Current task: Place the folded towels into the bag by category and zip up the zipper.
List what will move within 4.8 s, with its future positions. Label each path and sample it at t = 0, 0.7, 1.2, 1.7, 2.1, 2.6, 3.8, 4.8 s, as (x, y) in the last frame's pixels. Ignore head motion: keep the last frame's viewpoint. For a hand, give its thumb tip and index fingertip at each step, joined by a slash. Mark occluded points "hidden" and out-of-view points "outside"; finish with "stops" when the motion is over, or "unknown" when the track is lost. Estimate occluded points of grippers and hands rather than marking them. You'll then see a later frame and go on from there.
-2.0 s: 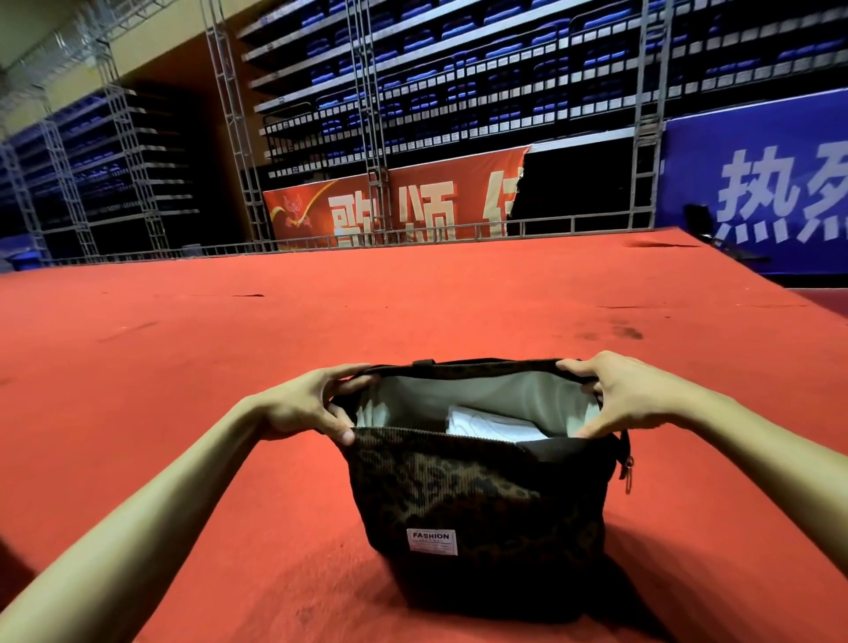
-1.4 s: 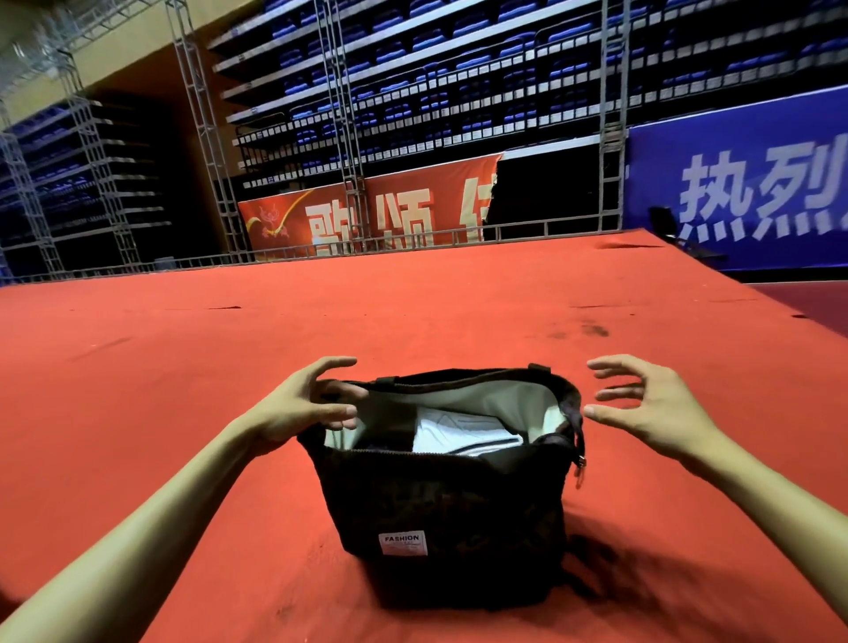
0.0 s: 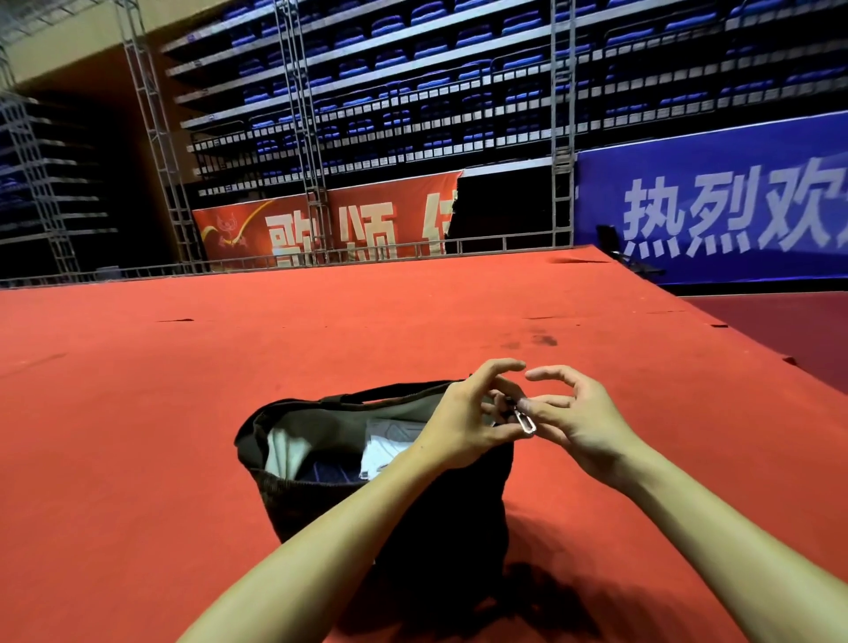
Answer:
left hand: (530, 427)/(525, 366) (524, 410)/(514, 365) (511, 417)/(513, 377) (470, 433)/(477, 400) (475, 443)/(464, 418) (423, 449)/(424, 424) (426, 453)/(437, 423) (373, 450)/(380, 424)
right hand: (518, 407)/(523, 381) (522, 410)/(531, 380) (529, 416)/(537, 383) (542, 427)/(546, 391) (566, 432)/(569, 395) (566, 433)/(571, 398) (453, 459)/(451, 405) (417, 464)/(411, 410)

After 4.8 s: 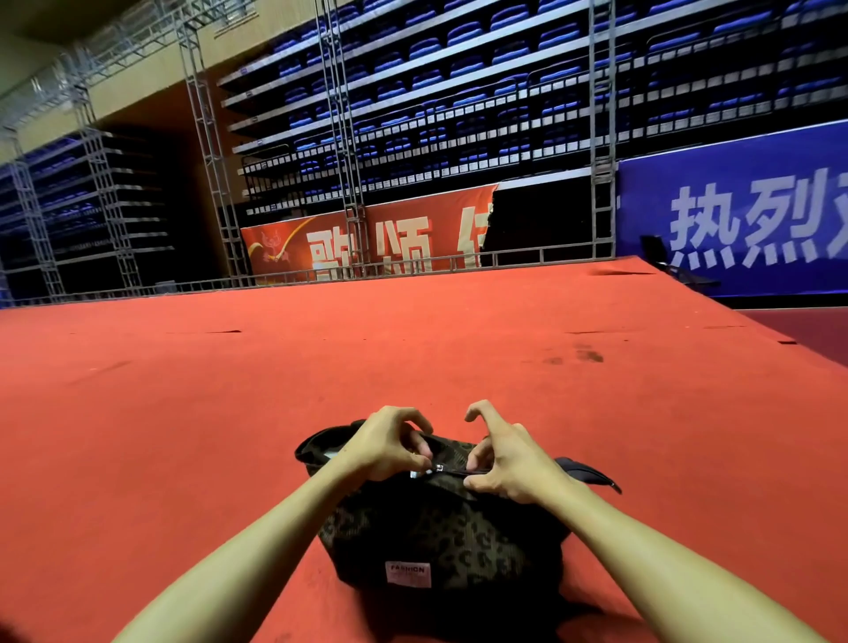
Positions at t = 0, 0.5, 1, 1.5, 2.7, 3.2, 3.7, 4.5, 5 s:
leopard-print zippered tote bag: (440, 517) (446, 517) (445, 510) (442, 518) (452, 449) (505, 599) (602, 492) outside outside
left hand: (424, 466)/(431, 440) (386, 471)/(390, 441) (322, 454)/(332, 429) (323, 445)/(331, 412) (378, 360)/(372, 304) (417, 525)/(429, 473) (499, 384)/(496, 342) outside outside
right hand: (469, 483)/(463, 426) (478, 482)/(476, 432) (494, 475)/(487, 423) (494, 477)/(489, 424) (520, 358)/(506, 297) (589, 542)/(557, 438) (715, 399)/(711, 309) outside outside

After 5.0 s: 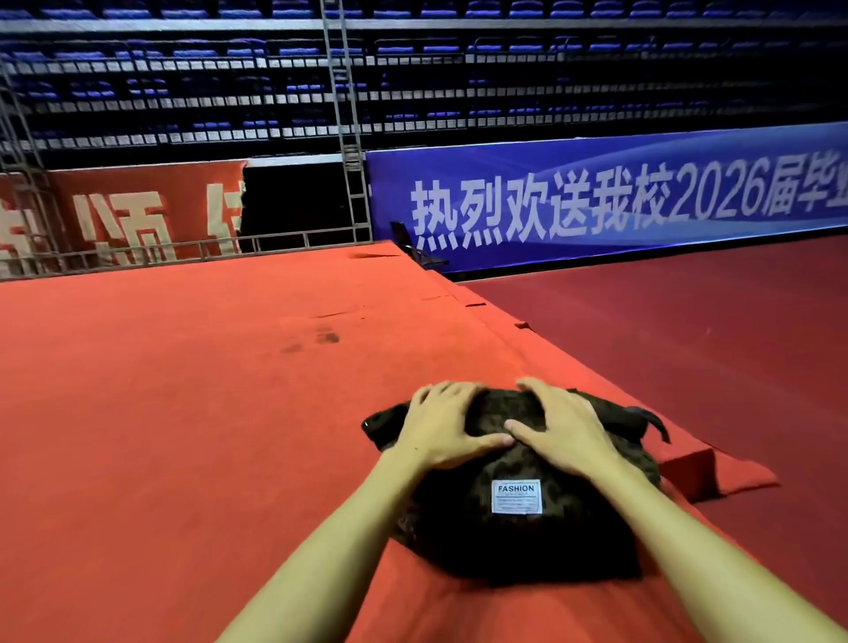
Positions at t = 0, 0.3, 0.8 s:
leopard-print zippered tote bag: (519, 480) (518, 487) (487, 414)
left hand: (513, 436)/(488, 384) (506, 447)/(484, 397) (389, 313)/(397, 324)
right hand: (507, 422)/(514, 386) (512, 427)/(514, 408) (442, 308)/(453, 345)

